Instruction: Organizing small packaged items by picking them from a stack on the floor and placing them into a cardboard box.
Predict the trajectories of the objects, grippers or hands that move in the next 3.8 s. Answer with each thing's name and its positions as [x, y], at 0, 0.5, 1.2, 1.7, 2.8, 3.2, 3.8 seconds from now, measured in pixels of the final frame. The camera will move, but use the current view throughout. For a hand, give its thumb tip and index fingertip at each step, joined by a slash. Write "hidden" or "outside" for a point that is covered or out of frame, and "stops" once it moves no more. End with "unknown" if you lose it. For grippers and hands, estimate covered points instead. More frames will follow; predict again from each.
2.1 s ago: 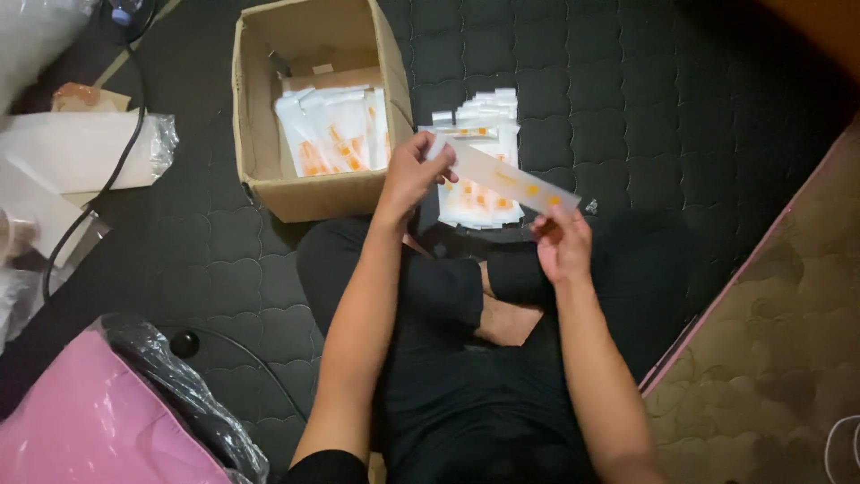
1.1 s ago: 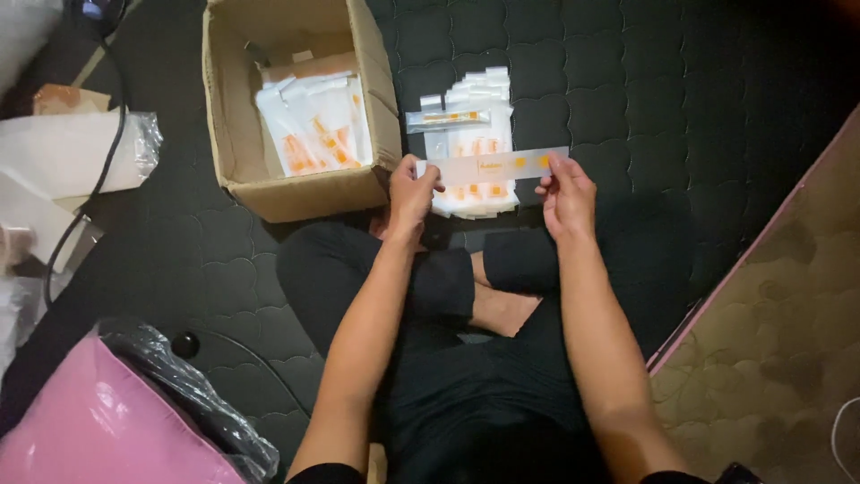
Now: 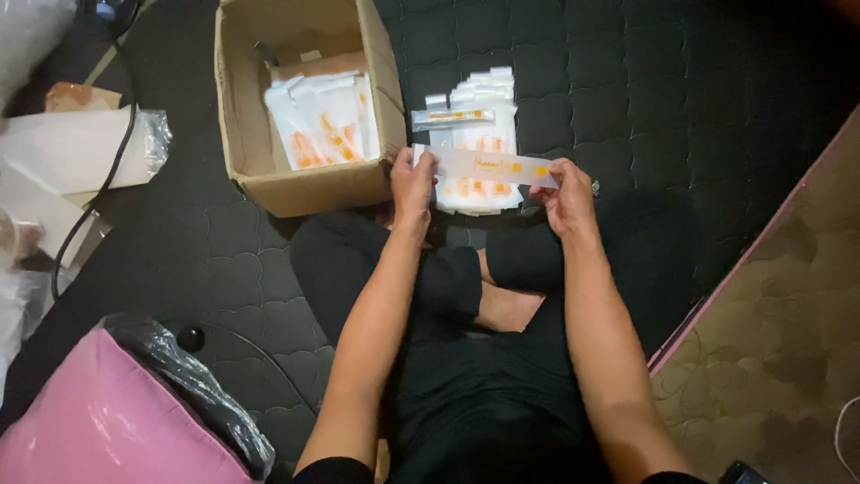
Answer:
translucent plastic sleeve with orange print: [486, 167] [481, 175] [500, 177] [481, 187] [496, 180] [526, 154] [512, 160]
left hand: [435, 155]/[431, 160] [434, 156]/[422, 149] [495, 144]/[497, 143] [478, 124]/[477, 124] [466, 127]/[467, 128] [458, 152]/[459, 151] [443, 164]/[443, 162]
right hand: [553, 166]/[551, 165] [538, 185]/[537, 191] [512, 154]/[497, 153] [492, 208]/[480, 208] [525, 226]/[527, 220] [542, 177]/[540, 169] [552, 157]/[554, 158]

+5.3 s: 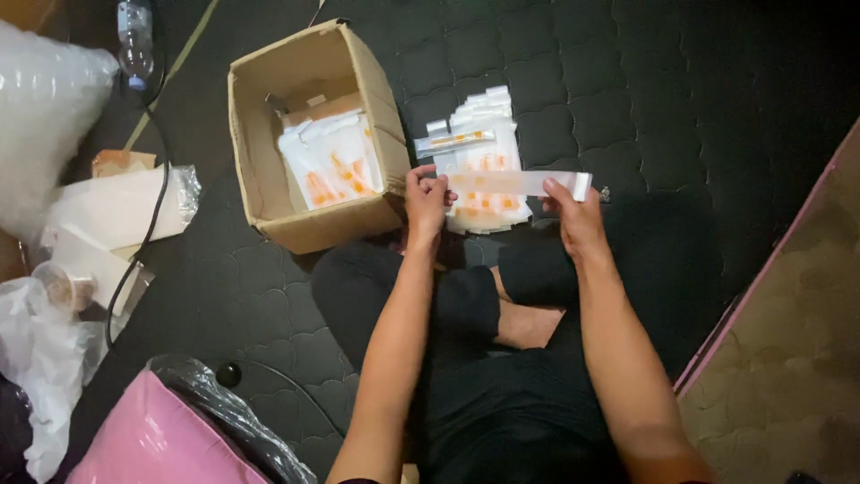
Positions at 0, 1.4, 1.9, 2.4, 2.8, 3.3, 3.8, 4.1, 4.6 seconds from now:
translucent plastic sleeve with orange print: [515, 183] [481, 207] [483, 209] [483, 209] [488, 201] [523, 177] [504, 182] [508, 175] [509, 177]
left hand: [442, 179]/[434, 170] [470, 155]/[486, 150] [471, 161]/[489, 154] [471, 160]/[489, 155] [460, 155]/[474, 150] [463, 181]/[463, 179] [456, 184]/[458, 181] [450, 183]/[452, 178] [450, 181]/[453, 175]
right hand: [546, 180]/[552, 179] [501, 260]/[489, 265] [504, 262]/[492, 266] [503, 262]/[492, 266] [517, 258]/[517, 251] [594, 180]/[609, 166] [508, 178]/[510, 175] [572, 160]/[576, 167] [571, 164]/[575, 170]

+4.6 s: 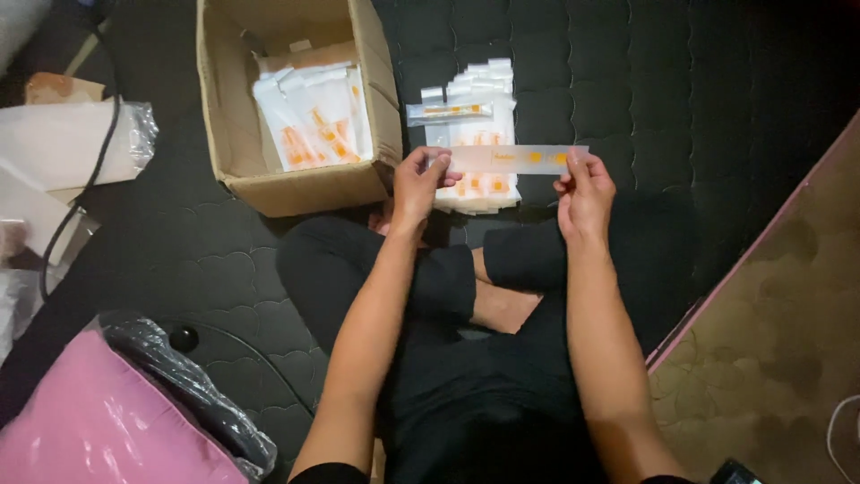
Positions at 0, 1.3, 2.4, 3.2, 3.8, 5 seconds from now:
translucent plastic sleeve with orange print: [508, 160] [516, 166] [502, 158] [473, 172] hidden hidden
narrow clear packet with orange print: [450, 113] [453, 117] [441, 99] [456, 97] hidden hidden
left hand: [445, 157]/[448, 152] [465, 128]/[464, 106] [451, 111]/[442, 100] [456, 112]/[457, 94] [466, 95]/[470, 82] [279, 71]/[229, 60]
right hand: [573, 153]/[575, 160] [522, 171]/[524, 162] [511, 164]/[514, 158] [475, 155]/[486, 153] [449, 80]/[449, 80] [302, 70]/[307, 84]

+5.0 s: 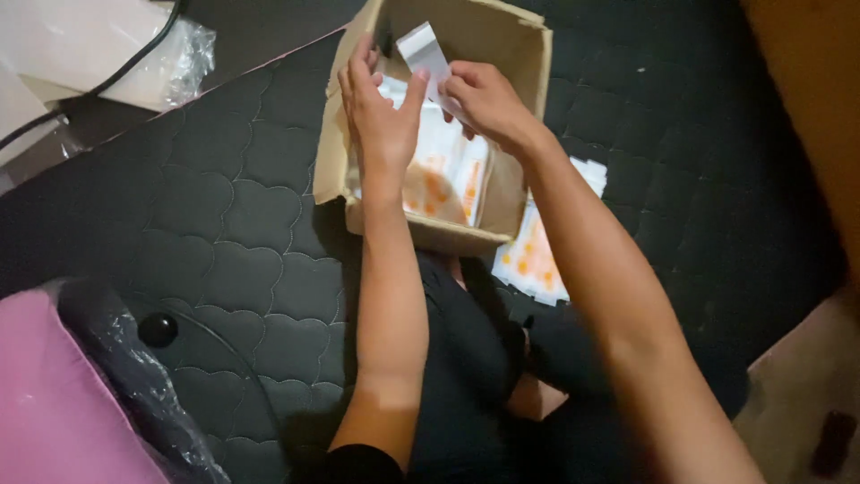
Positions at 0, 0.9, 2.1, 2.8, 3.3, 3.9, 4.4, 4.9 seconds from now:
translucent plastic sleeve with orange print: [437, 74] [603, 319] [576, 280] [583, 281] [613, 295] [586, 280] [585, 291] [585, 289]
left hand: [423, 76]/[368, 35] [562, 288]/[554, 282] [524, 263]/[520, 261] [524, 284]/[519, 277] [628, 274]/[621, 256] [619, 238]/[616, 232] [627, 233]/[623, 232] [624, 230]/[621, 230]
right hand: [446, 85]/[441, 101] [589, 303]/[589, 303] [638, 301]/[637, 293] [641, 279]/[643, 279] [618, 277]/[628, 260] [574, 294]/[578, 288] [552, 350]/[547, 344] [552, 347]/[548, 342]

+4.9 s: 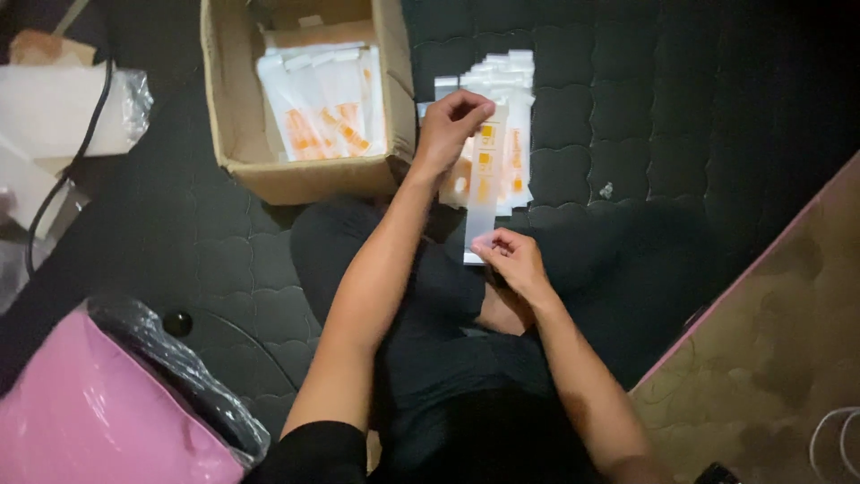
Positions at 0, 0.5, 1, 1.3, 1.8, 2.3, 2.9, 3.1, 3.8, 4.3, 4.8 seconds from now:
translucent plastic sleeve with orange print: [484, 183] [482, 184] [547, 175] [529, 177] [526, 163] [519, 161] [528, 165] [530, 163] [524, 173] [494, 184] [485, 180]
left hand: [489, 110]/[489, 111] [483, 110]/[480, 107] [470, 153]/[467, 149] [471, 165]/[470, 163] [451, 164]/[452, 161] [445, 166]/[446, 163] [452, 173]/[453, 173] [453, 169]/[453, 169] [498, 204]/[491, 160] [494, 135]/[493, 135] [491, 122]/[491, 121]
right hand: [478, 251]/[476, 247] [477, 251]/[480, 245] [603, 195]/[606, 193] [482, 167]/[479, 180] [545, 160]/[549, 163] [560, 162]/[562, 166] [571, 157]/[577, 168] [571, 160]/[576, 170] [527, 155]/[530, 151] [499, 198]/[501, 193] [485, 251]/[485, 239]

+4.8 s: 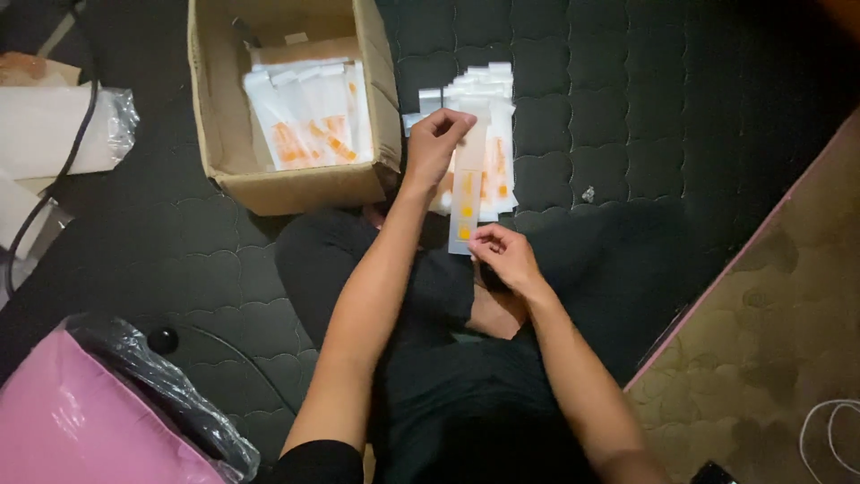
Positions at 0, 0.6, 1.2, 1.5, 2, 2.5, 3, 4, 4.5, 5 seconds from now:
translucent plastic sleeve with orange print: [469, 177] [476, 180] [516, 159] [479, 156] [462, 187] [469, 193] [469, 194] [477, 160] [491, 162] [505, 157]
left hand: [473, 120]/[473, 120] [479, 125]/[477, 122] [497, 162]/[487, 159] [478, 118]/[478, 108] [473, 119]/[472, 118] [480, 130]/[478, 126] [483, 130]/[482, 126] [445, 157]/[446, 153] [436, 162]/[436, 159] [431, 162]/[432, 162]
right hand: [471, 248]/[471, 236] [478, 255]/[479, 252] [551, 153]/[530, 143] [504, 129]/[486, 126] [475, 198]/[462, 194] [476, 247]/[463, 242] [473, 246]/[460, 244] [453, 162]/[456, 169] [502, 154]/[506, 159] [546, 150]/[549, 159]

